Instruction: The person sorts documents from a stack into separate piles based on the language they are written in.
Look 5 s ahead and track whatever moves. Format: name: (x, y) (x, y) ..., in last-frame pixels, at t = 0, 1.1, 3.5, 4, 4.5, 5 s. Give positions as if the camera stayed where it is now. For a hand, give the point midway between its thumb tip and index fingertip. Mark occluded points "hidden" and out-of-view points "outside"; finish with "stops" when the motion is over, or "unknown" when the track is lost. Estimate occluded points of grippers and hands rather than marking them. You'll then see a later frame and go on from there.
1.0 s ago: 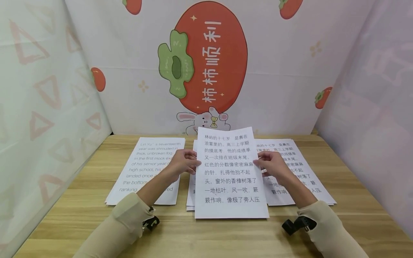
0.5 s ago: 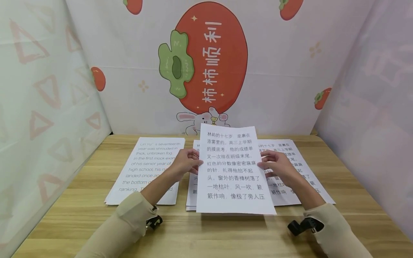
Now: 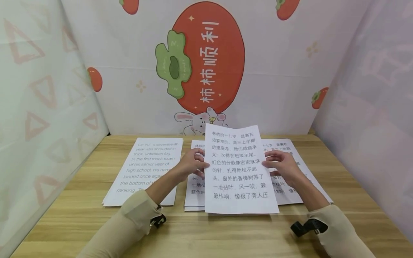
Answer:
white sheet with Chinese text: (237, 167) (257, 164) (283, 168) stops
left hand: (208, 162) (226, 156) (250, 168) (222, 162) (204, 157) (194, 157)
right hand: (265, 160) (283, 157) (311, 159) (284, 160) (262, 159) (250, 162)

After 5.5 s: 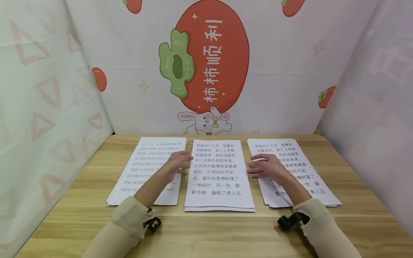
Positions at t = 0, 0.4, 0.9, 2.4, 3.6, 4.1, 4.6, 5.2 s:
white sheet with Chinese text: (219, 171) (219, 171) (219, 172) (224, 174) (229, 172) (239, 171) (252, 168) (268, 169)
left hand: (191, 157) (189, 155) (190, 156) (199, 161) (203, 160) (213, 158) (224, 156) (241, 160)
right hand: (252, 161) (252, 161) (253, 160) (248, 163) (254, 160) (264, 158) (276, 154) (290, 155)

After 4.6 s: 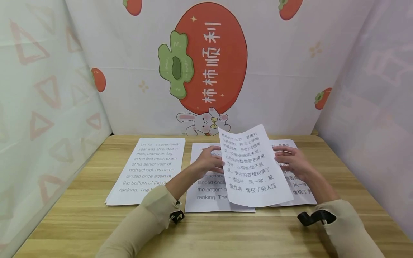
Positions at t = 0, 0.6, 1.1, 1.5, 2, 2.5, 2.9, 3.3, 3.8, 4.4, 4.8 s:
white sheet with Chinese text: (250, 168) (266, 169) (276, 169) (280, 169) (287, 170) (284, 170) stops
left hand: (223, 157) (240, 160) (251, 164) (256, 164) (260, 164) (258, 165) (246, 159) (229, 152) (203, 148) (188, 155) (186, 154)
right hand: (274, 155) (287, 155) (299, 157) (305, 159) unknown

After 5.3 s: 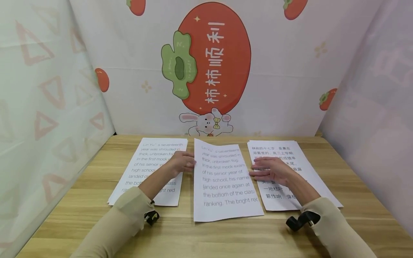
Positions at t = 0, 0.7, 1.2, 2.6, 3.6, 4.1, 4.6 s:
white sheet with English text: (223, 177) (223, 170) (221, 171) (193, 164) (169, 164) (161, 167) (159, 167)
left hand: (195, 161) (197, 156) (193, 157) (164, 147) (141, 146) (135, 148) (134, 150)
right hand: (256, 162) (251, 164) (249, 165) (223, 153) (199, 154) (189, 156) (187, 156)

